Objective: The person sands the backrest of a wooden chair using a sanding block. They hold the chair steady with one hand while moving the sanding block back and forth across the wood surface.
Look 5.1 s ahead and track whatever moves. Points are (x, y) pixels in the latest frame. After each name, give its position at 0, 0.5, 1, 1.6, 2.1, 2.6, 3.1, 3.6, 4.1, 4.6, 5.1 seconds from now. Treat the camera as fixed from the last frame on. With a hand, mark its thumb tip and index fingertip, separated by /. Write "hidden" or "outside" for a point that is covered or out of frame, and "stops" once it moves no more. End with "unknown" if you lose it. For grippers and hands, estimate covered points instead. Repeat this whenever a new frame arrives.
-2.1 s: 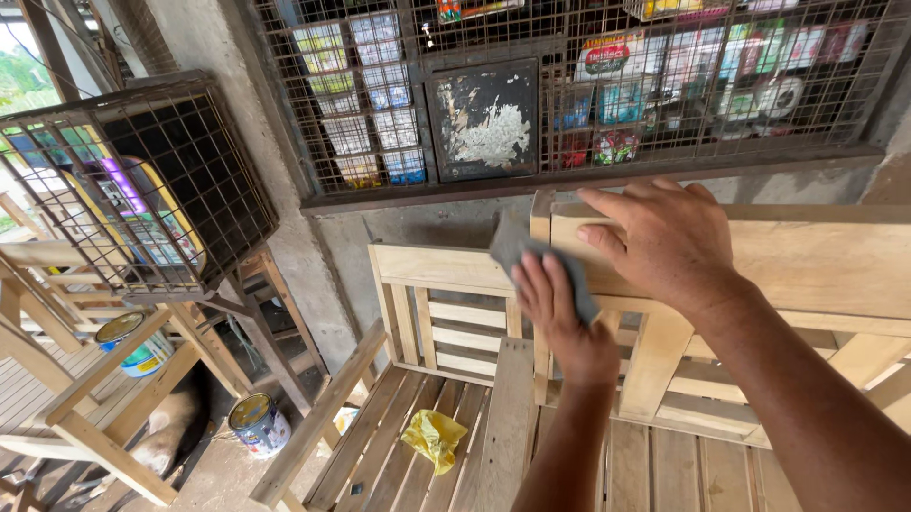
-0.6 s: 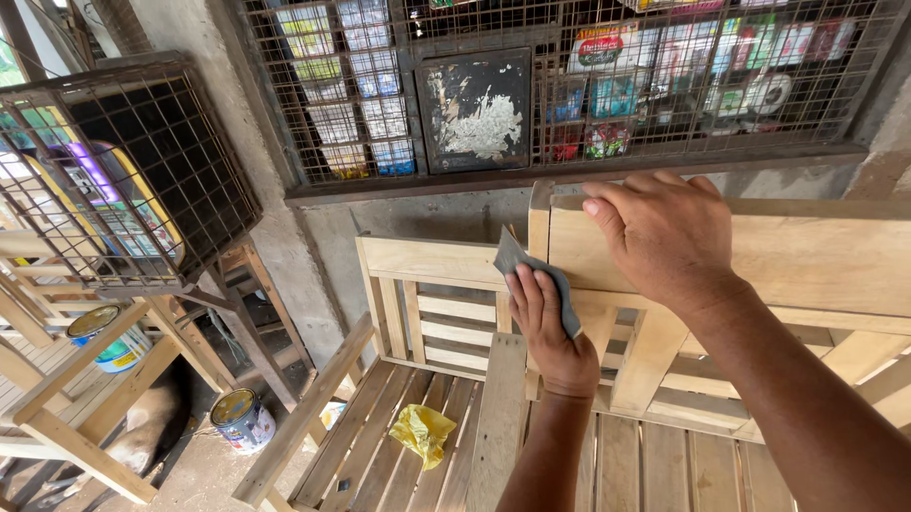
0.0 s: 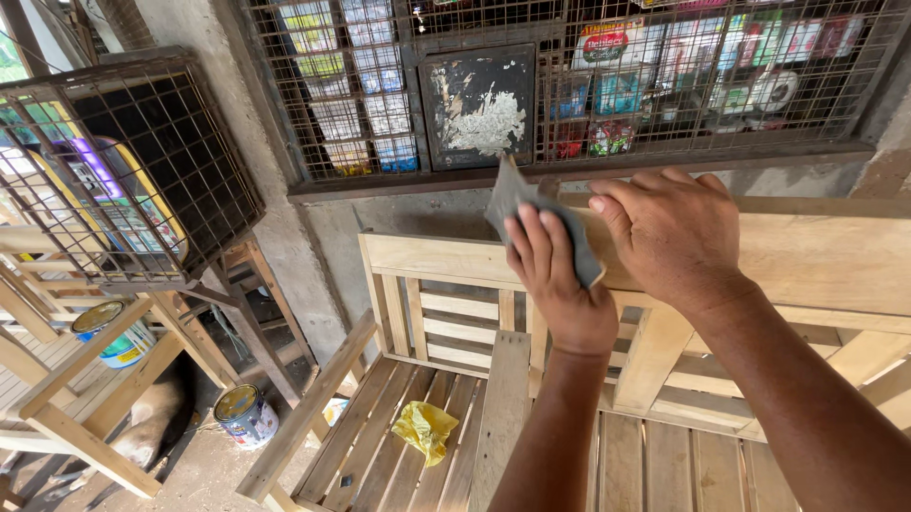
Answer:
dark gray sandpaper sheet: (538, 225) (543, 233) (545, 259) (541, 267) (543, 284) (537, 251) (523, 245) (517, 260) (517, 293) (517, 299) (525, 243)
left hand: (584, 265)/(546, 219) (588, 270)/(550, 230) (580, 291)/(537, 254) (567, 295)/(536, 260) (543, 295)/(526, 260) (542, 278)/(532, 240) (527, 260)/(534, 232) (522, 278)/(536, 269) (520, 295)/(539, 314) (521, 299)/(540, 307) (529, 266)/(527, 235)

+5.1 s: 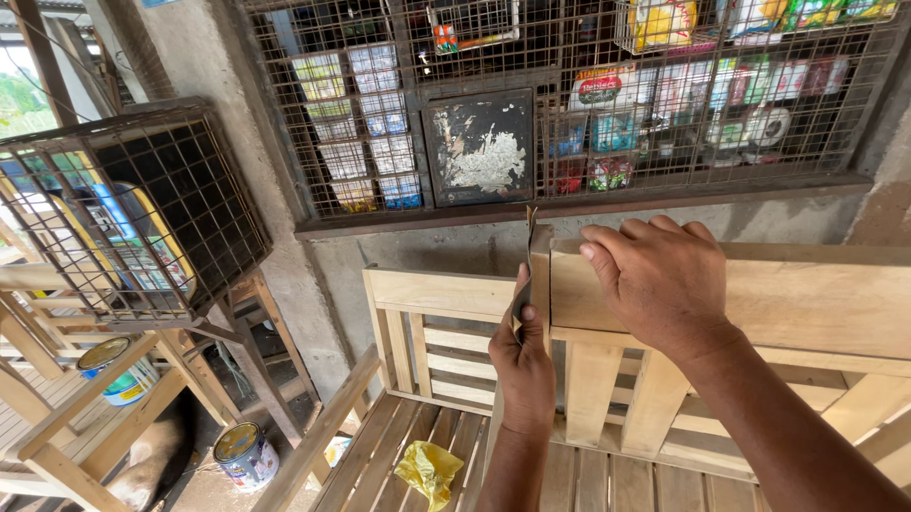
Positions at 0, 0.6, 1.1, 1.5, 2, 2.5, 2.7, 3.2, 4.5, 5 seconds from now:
dark gray sandpaper sheet: (525, 284) (550, 220) (548, 219) (549, 212) (545, 218) (544, 231) (543, 220) (545, 216) (537, 227) (539, 230)
left hand: (529, 308)/(527, 277) (547, 245)/(551, 222) (541, 258)/(540, 228) (539, 243)/(538, 216) (548, 255)/(554, 220) (542, 271)/(553, 232) (541, 251)/(548, 220) (546, 257)/(546, 221) (554, 255)/(555, 218) (557, 268)/(557, 227)
right hand: (584, 246)/(592, 237) (583, 247)/(592, 239) (590, 252)/(593, 226) (599, 269)/(620, 235) (611, 275)/(649, 248) (610, 274)/(651, 247) (608, 274)/(650, 249) (607, 275)/(649, 248) (614, 274)/(662, 259) (612, 274)/(659, 256)

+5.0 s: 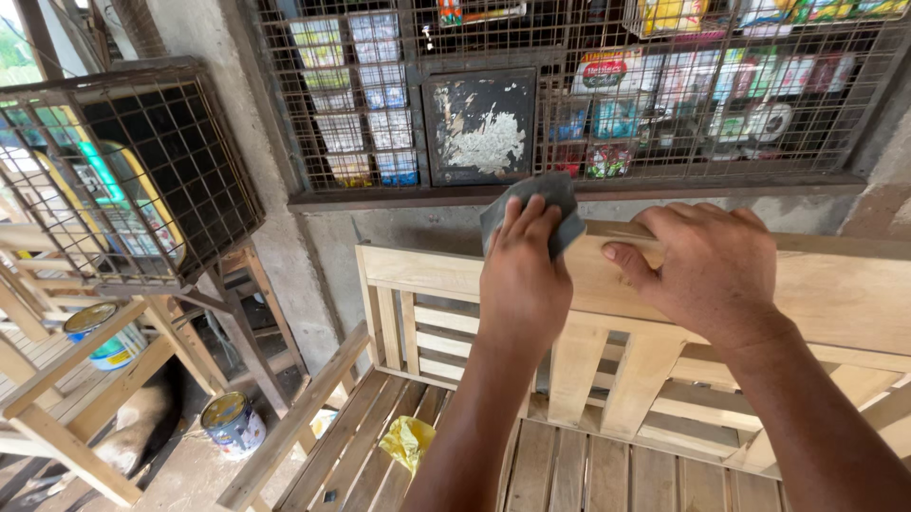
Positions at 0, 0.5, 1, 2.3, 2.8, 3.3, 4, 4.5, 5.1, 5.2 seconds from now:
dark gray sandpaper sheet: (534, 210) (539, 220) (537, 224) (531, 226) (517, 220) (519, 222) (504, 293) (488, 369) (499, 352) (497, 347)
left hand: (550, 249)/(552, 209) (541, 264)/(549, 223) (537, 266)/(547, 225) (535, 278)/(541, 223) (516, 243)/(528, 257) (511, 240)/(528, 268) (511, 296)/(526, 322) (502, 388)/(500, 349) (499, 373)/(522, 345) (501, 365)/(522, 338)
right hand: (604, 259)/(651, 242) (604, 257)/(646, 233) (602, 258)/(646, 237) (604, 261)/(647, 245) (605, 261)/(648, 245) (604, 263)/(650, 246) (607, 259)/(650, 239) (613, 261)/(653, 239) (568, 263)/(605, 244) (570, 267)/(612, 254)

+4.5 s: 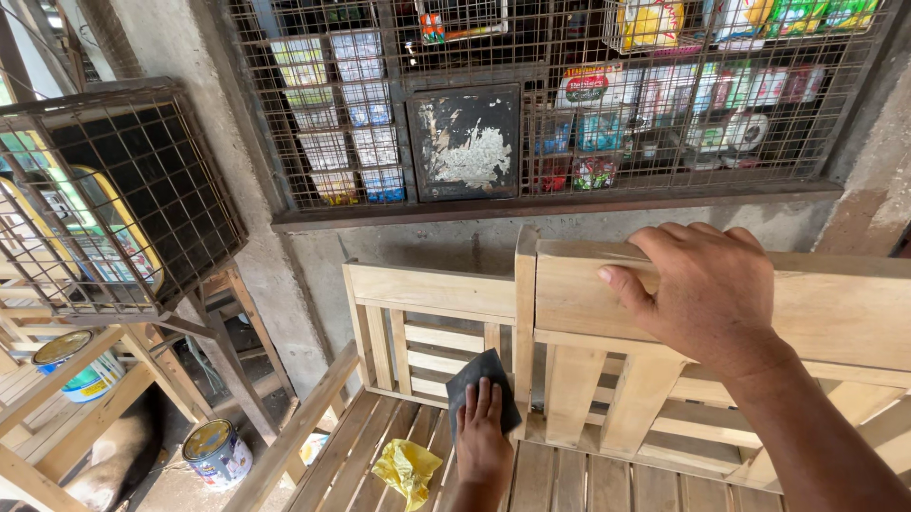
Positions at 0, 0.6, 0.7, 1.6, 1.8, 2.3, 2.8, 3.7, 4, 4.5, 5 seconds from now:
dark gray sandpaper sheet: (481, 388) (492, 370) (489, 365) (490, 381) (472, 327) (511, 294) (900, 210) (611, 254) (607, 261) (571, 244) (554, 230)
left hand: (497, 408)/(493, 367) (493, 392)/(515, 362) (495, 383)/(514, 354) (494, 408)/(509, 379) (473, 358)/(477, 317) (479, 305)/(480, 287) (587, 285)/(511, 186) (575, 279)/(532, 227) (564, 283)/(547, 233) (580, 274)/(553, 224) (583, 279)/(559, 229)
right hand: (604, 277)/(644, 253) (559, 280)/(596, 259) (561, 283)/(603, 269) (556, 276)/(583, 233) (567, 277)/(573, 206) (603, 300)/(630, 177) (870, 283)/(903, 168) (588, 277)/(551, 230) (597, 298)/(554, 248) (562, 283)/(515, 238) (548, 274)/(514, 241)

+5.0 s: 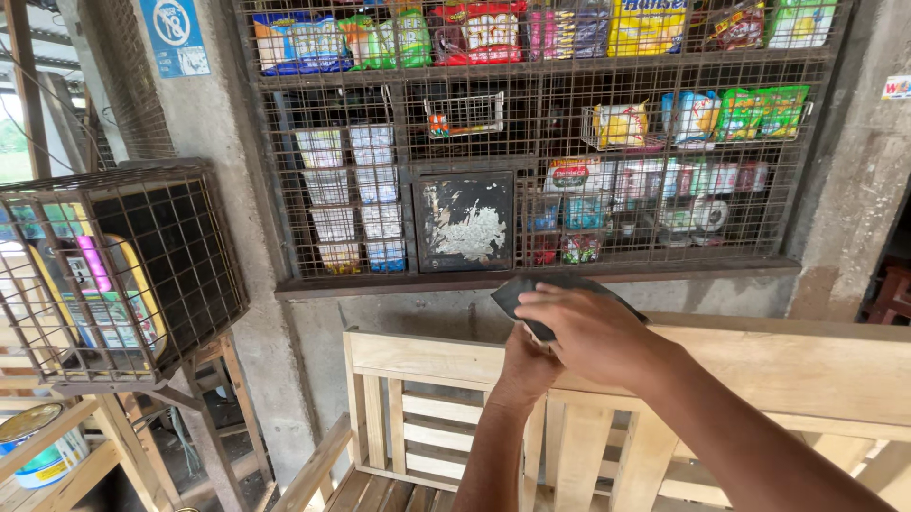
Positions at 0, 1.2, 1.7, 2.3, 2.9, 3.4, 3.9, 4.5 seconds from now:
dark gray sandpaper sheet: (561, 302) (544, 300) (547, 294) (578, 306) (537, 301) (542, 304) (604, 321) (592, 316)
left hand: (588, 347)/(562, 301) (591, 350)/(550, 293) (591, 352)/(560, 305) (587, 353)/(543, 303) (593, 355)/(546, 295) (584, 351)/(559, 306) (582, 353)/(551, 302) (576, 359)/(550, 307)
right hand: (557, 342)/(525, 312) (559, 337)/(526, 307) (546, 303)/(535, 295) (579, 335)/(545, 298) (560, 319)/(528, 306) (564, 329)/(521, 304) (606, 362)/(561, 320) (586, 356)/(536, 316)

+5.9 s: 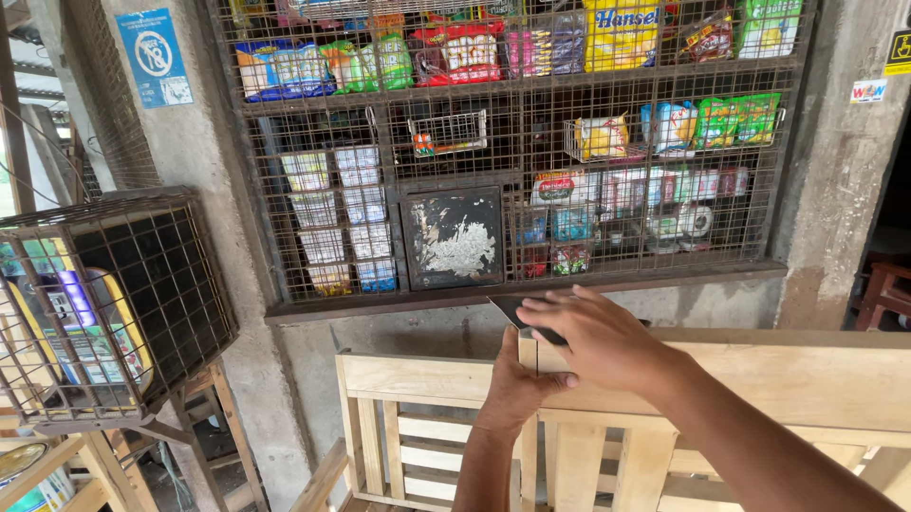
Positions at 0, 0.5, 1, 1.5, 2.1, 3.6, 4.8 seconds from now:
dark gray sandpaper sheet: (541, 316) (535, 315) (534, 316) (537, 322) (530, 313) (588, 330) (556, 325)
left hand: (579, 378)/(537, 319) (580, 377)/(534, 312) (579, 375)/(534, 318) (581, 371)/(550, 321) (577, 375)/(537, 320) (575, 372)/(537, 322) (572, 376)/(561, 340)
right hand: (558, 344)/(521, 306) (537, 337)/(513, 310) (557, 353)/(506, 316) (550, 365)/(508, 330) (546, 336)/(510, 319) (585, 368)/(540, 325) (536, 364)/(513, 329)

